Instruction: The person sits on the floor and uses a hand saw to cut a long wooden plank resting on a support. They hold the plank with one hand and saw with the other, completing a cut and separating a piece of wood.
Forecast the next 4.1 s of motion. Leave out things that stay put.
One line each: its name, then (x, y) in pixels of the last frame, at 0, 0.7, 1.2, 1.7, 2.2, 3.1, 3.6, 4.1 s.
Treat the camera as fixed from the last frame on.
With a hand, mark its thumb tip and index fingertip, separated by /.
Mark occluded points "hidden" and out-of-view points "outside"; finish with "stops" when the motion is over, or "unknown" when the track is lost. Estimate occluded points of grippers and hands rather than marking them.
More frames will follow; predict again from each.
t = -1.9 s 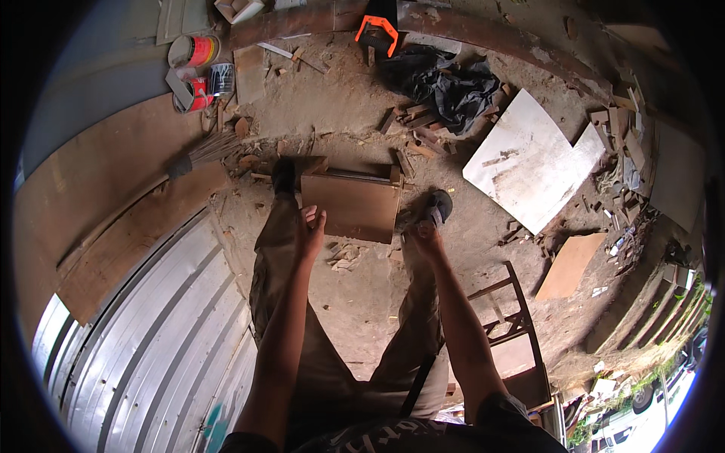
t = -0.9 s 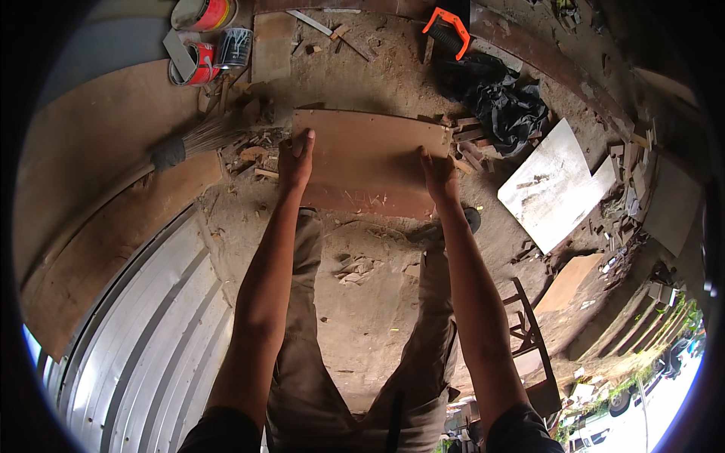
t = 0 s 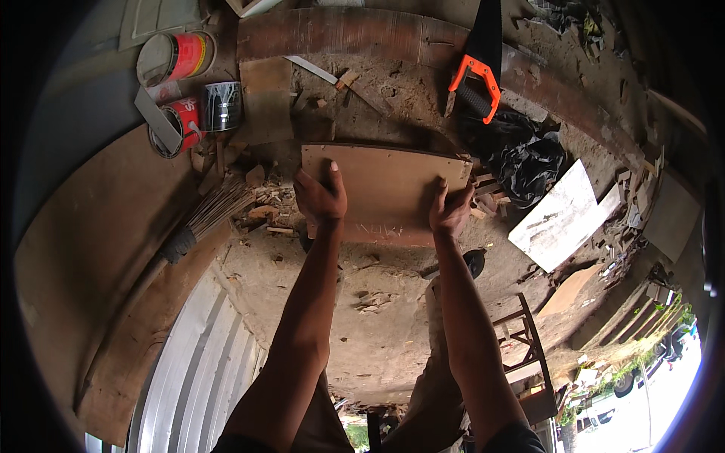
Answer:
small wooden stool: (385, 193) (380, 196) (378, 199) (383, 181) stops
hand saw with orange handle: (481, 57) (481, 57) (481, 57) (481, 57) (481, 57) (481, 57) (481, 57) (462, 66)
left hand: (336, 165)/(299, 166) (341, 169)/(304, 165) (340, 175)/(308, 163) (345, 157)/(314, 132) (419, 225)/(403, 208) (219, 39)/(237, 55) (382, 83)/(371, 34) (383, 79)/(410, 25)
right hand: (443, 180)/(467, 178) (438, 183)/(463, 177) (445, 188)/(456, 182) (437, 175)/(472, 164) (472, 227)/(484, 212) (431, 90)/(455, 103) (433, 113)/(449, 103) (434, 116)/(450, 113)

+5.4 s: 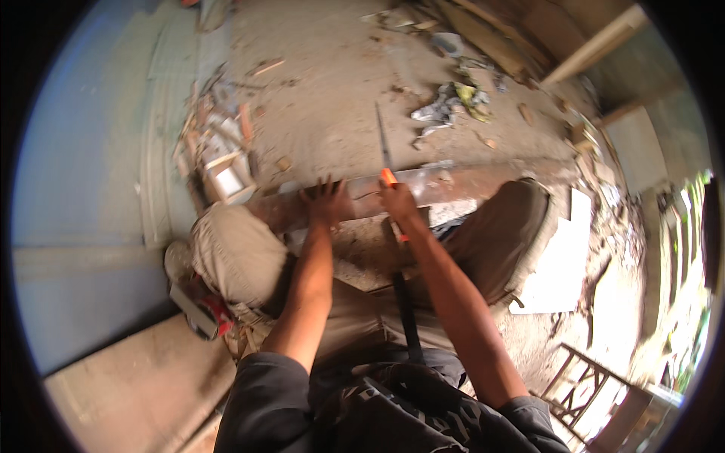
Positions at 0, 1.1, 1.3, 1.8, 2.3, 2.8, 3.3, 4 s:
hand saw with orange handle: (387, 168) (341, 196) (355, 213) (359, 233) (350, 219) (350, 235) (342, 218) (347, 206)
left hand: (336, 229)/(340, 179) (249, 137)/(237, 128) (271, 94)/(264, 92) (333, 193)/(331, 194) (335, 188)/(331, 193) (333, 188)/(328, 193) (339, 194)/(332, 195) (332, 187)/(328, 200)
right hand: (374, 180)/(380, 194) (331, 205)/(343, 219) (339, 230)/(348, 242) (363, 264)/(364, 262) (356, 257)/(360, 256) (351, 278)/(356, 271) (333, 265)/(344, 251) (335, 253)/(343, 266)

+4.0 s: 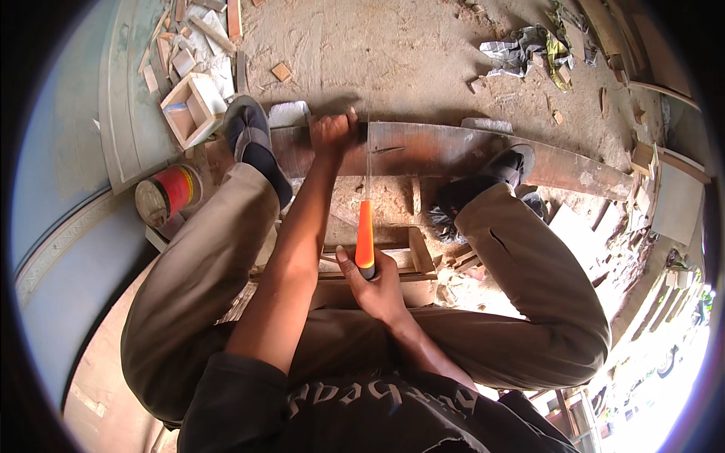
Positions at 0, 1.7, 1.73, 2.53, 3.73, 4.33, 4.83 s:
hand saw with orange handle: (367, 204) (376, 223) (376, 227) (376, 217) (364, 165) (375, 245) (363, 211)
left hand: (349, 113)/(341, 124) (356, 143)/(350, 114) (354, 144)/(348, 114) (358, 137)/(355, 129) (353, 123)/(348, 109) (347, 142)/(338, 106) (348, 131)/(338, 102)
right hand: (338, 254)/(345, 263) (354, 252)/(364, 257) (357, 256)/(367, 261) (373, 242)/(378, 252) (351, 193)/(361, 197) (353, 296)/(368, 277) (345, 259)/(357, 258)

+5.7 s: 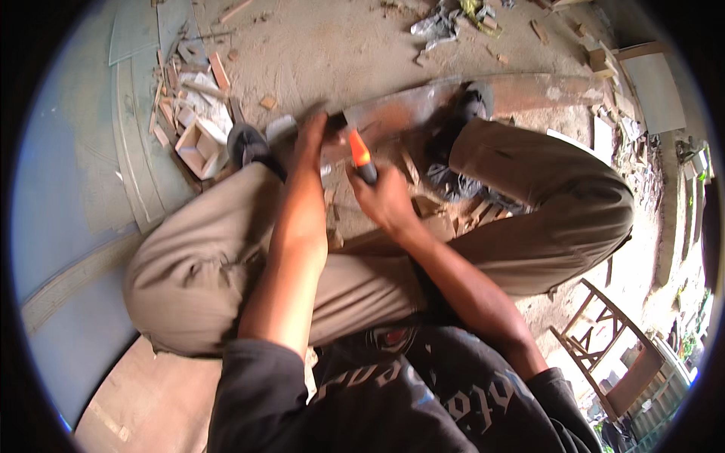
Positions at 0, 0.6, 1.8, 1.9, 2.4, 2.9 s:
hand saw with orange handle: (355, 138) (323, 145) (323, 154) (326, 150) (326, 156) (338, 155)
left hand: (326, 112)/(325, 111) (328, 135)/(311, 117) (258, 106)/(246, 105) (250, 116)/(239, 119) (253, 145)/(242, 146) (306, 132)/(286, 124)
right hand: (350, 173)/(362, 183) (337, 182)/(346, 189) (304, 172)/(317, 173) (294, 171)/(306, 170) (289, 185)/(299, 185) (328, 186)/(336, 195)

